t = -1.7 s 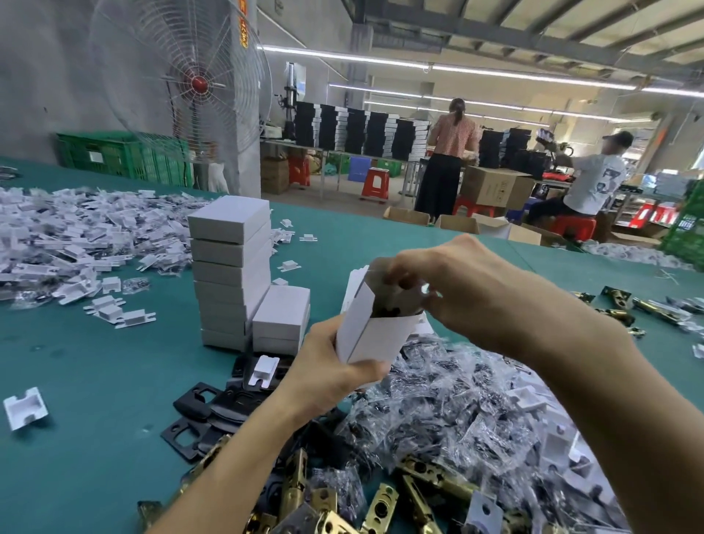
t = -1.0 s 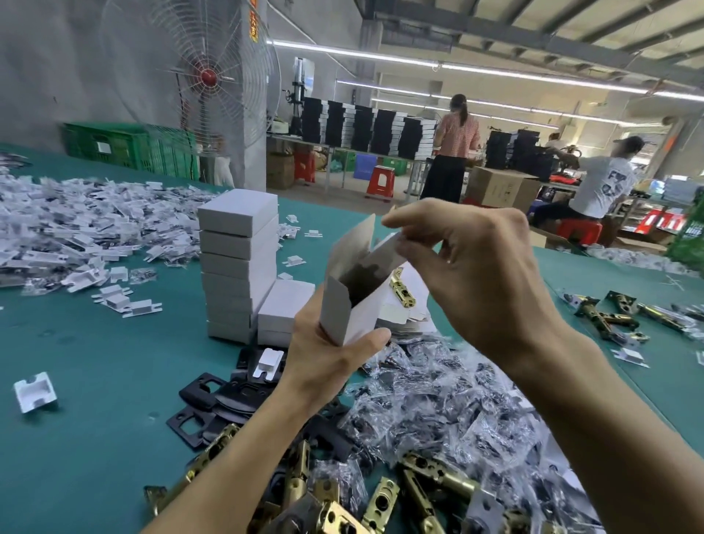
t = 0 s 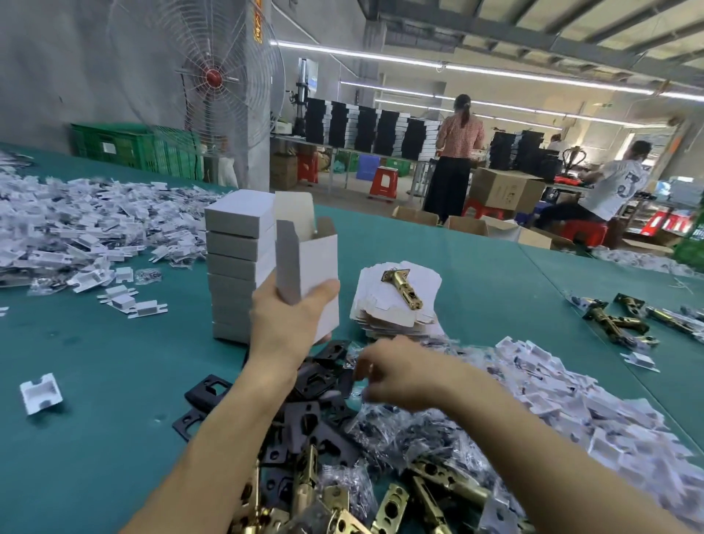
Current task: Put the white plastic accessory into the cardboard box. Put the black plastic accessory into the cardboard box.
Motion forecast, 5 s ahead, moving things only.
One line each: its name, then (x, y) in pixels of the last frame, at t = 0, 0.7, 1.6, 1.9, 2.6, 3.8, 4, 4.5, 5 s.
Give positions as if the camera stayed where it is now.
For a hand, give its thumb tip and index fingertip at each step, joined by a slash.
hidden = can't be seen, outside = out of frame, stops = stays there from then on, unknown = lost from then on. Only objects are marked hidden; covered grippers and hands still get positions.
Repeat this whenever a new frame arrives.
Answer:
white cardboard box: (308, 270) (312, 273) (340, 287) (368, 291) (370, 313) (362, 308) (364, 307) (379, 321) (384, 326)
black plastic plate: hidden hidden (399, 375) (423, 319) (377, 289) hidden hidden hidden hidden
small clear bag of screws: hidden hidden hidden hidden hidden (423, 356) (434, 258) (417, 277) hidden
left hand: (338, 280)/(321, 274) (340, 283)/(328, 277) (367, 298)/(357, 286) (383, 331)/(371, 313) (394, 344)/(388, 322) (383, 329)/(374, 311) (388, 335)/(374, 317) (403, 351)/(402, 321) (404, 352)/(405, 324)
right hand: (367, 386)/(355, 377) (311, 427)/(332, 385) (377, 392)/(383, 396) (430, 324)/(429, 284) (374, 278)/(350, 277) (425, 350)/(405, 345) (435, 265)/(442, 240) (386, 288)/(375, 286) (420, 287)/(399, 273)

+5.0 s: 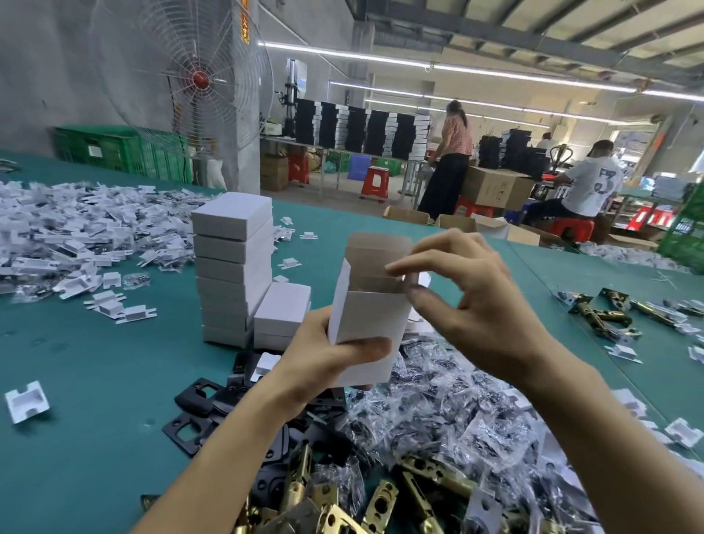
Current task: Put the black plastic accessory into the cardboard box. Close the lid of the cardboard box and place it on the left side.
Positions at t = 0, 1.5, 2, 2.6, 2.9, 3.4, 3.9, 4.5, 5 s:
white cardboard box: (371, 325) (415, 390) (415, 406) (420, 404) (419, 401) (420, 404) (418, 403) (418, 402) (424, 406)
left hand: (390, 350)/(391, 322) (412, 370)/(377, 316) (426, 375)/(428, 356) (407, 376)/(395, 360) (411, 376)/(378, 343) (402, 346)/(403, 340) (402, 341)/(403, 337) (395, 352)/(404, 338) (414, 389)/(407, 332)
right hand: (404, 286)/(383, 273) (443, 358)/(435, 325) (438, 368)/(426, 363) (433, 367)/(446, 320) (442, 353)/(430, 347) (439, 356)/(435, 352) (435, 356)/(434, 350) (436, 355)/(435, 350) (424, 355)/(417, 348)

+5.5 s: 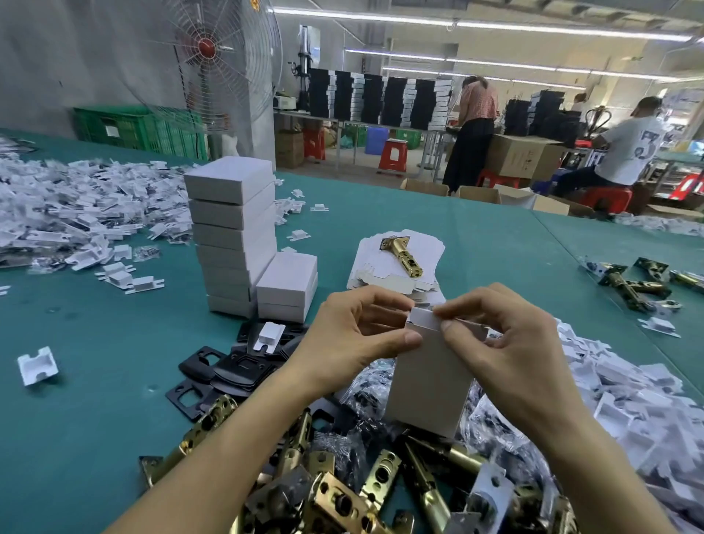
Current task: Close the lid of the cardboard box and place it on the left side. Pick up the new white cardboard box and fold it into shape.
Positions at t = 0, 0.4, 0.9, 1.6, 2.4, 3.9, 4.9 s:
white cardboard box: (430, 377) (434, 380) (428, 377) (427, 349) (324, 268) (283, 256) (283, 256)
golden lock latch: (403, 255) (403, 255) (403, 255) (403, 255) (403, 255) (330, 277) (334, 265)
left hand: (417, 341)/(414, 309) (422, 355)/(420, 312) (421, 341)/(424, 311) (425, 335)/(413, 283) (305, 268)/(298, 265) (355, 269)/(372, 286) (347, 269)/(350, 278)
right hand: (438, 322)/(434, 320) (431, 322)/(445, 331) (434, 345)/(425, 317) (459, 320)/(453, 296) (363, 257)/(369, 243) (360, 295)/(346, 286) (397, 276)/(387, 266)

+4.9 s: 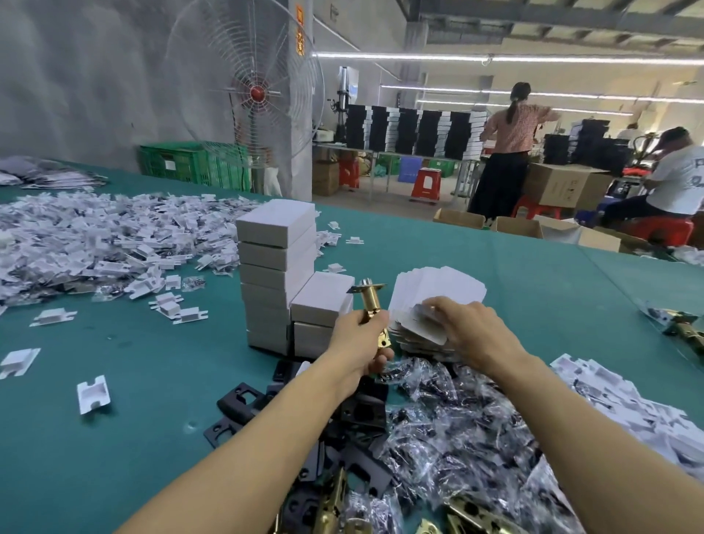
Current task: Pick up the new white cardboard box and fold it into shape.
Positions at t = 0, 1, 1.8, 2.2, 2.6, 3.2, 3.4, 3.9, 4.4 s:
golden lock latch: (374, 310) (437, 293) (443, 301) stops
white cardboard box: (435, 297) (499, 288) (393, 341) (415, 320) (438, 329) (447, 360) (444, 340) (438, 343) (434, 356)
left hand: (385, 312)/(388, 320) (437, 301)/(432, 298) (397, 274)/(435, 322) (466, 399)/(392, 261) (443, 403)/(405, 269) (449, 411)/(436, 306) (464, 389)/(439, 281) (453, 381)/(423, 333) (462, 400)/(434, 295)
right hand: (435, 320)/(425, 309) (507, 297)/(498, 295) (404, 407)/(390, 360) (471, 378)/(455, 305) (482, 332)/(495, 278) (478, 353)/(513, 337) (475, 329)/(486, 334) (430, 365)/(419, 347) (452, 351)/(450, 327)

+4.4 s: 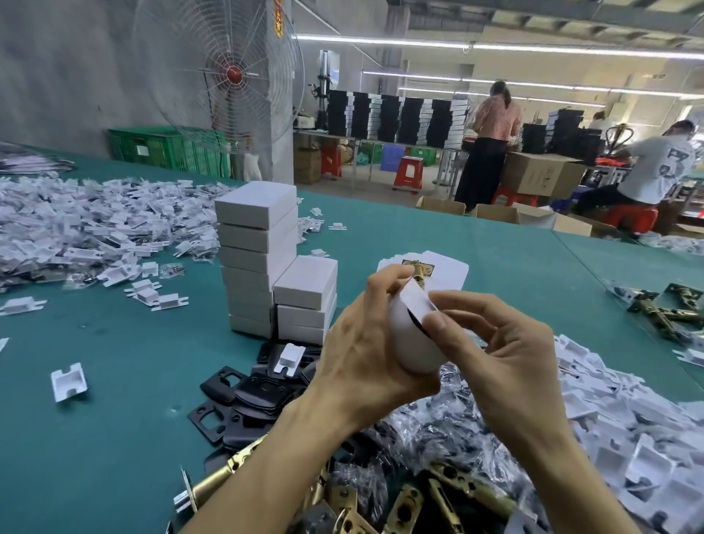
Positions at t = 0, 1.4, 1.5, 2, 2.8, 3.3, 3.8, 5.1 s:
white cardboard box: (415, 328) (416, 329) (418, 328) (416, 324) (437, 368) (437, 376) (450, 367) (409, 309)
left hand: (441, 370)/(415, 270) (444, 369)/(425, 272) (445, 367)/(424, 277) (449, 355)/(429, 276) (459, 331)/(438, 273) (433, 302)/(442, 285) (460, 335)/(443, 295) (356, 263)/(356, 265)
right hand: (431, 321)/(430, 299) (455, 339)/(436, 293) (459, 345)/(446, 296) (453, 325)/(445, 298) (466, 299)/(457, 285) (458, 312)/(452, 288) (475, 288)/(491, 289) (437, 325)/(432, 310)

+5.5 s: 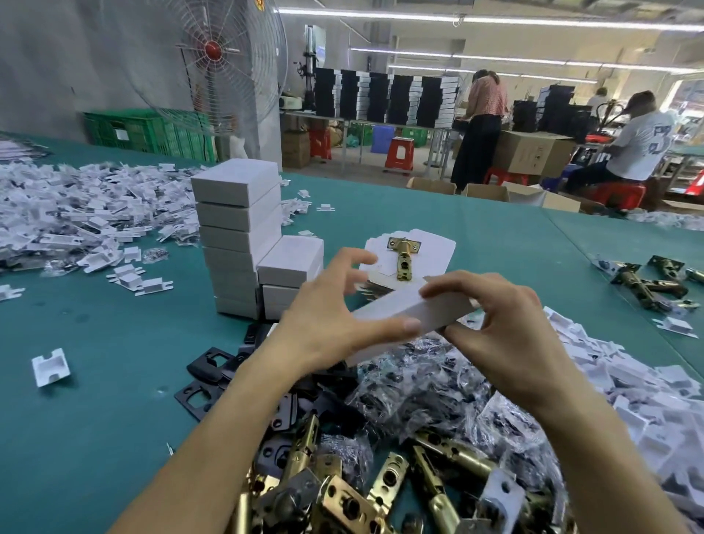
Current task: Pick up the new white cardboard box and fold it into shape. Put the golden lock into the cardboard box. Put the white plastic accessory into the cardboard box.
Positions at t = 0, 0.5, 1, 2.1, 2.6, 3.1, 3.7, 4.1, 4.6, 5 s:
white cardboard box: (401, 317) (366, 258) (334, 227) (361, 270) (364, 260) (347, 246) (312, 250) (315, 252) (312, 258) (310, 254)
golden lock latch: (301, 449) (301, 449) hidden (381, 240) hidden hidden hidden hidden hidden hidden
white plastic accessory: hidden hidden hidden hidden hidden hidden (485, 285) (326, 221) hidden hidden
left hand: (421, 329)/(383, 261) (393, 292)/(346, 247) (357, 269)/(304, 204) (378, 300)/(338, 244) (396, 296)/(343, 235) (384, 280)/(315, 231) (370, 267)/(307, 248) (358, 271)/(282, 245) (332, 270)/(275, 244) (326, 267)/(280, 241)
right hand: (441, 324)/(416, 293) (407, 335)/(403, 294) (270, 422)/(290, 390) (398, 213)/(404, 197) (388, 237)/(375, 239) (561, 359)/(548, 346) (485, 269)/(502, 241) (342, 208)/(333, 205) (350, 230)/(341, 220) (306, 245)/(330, 284)

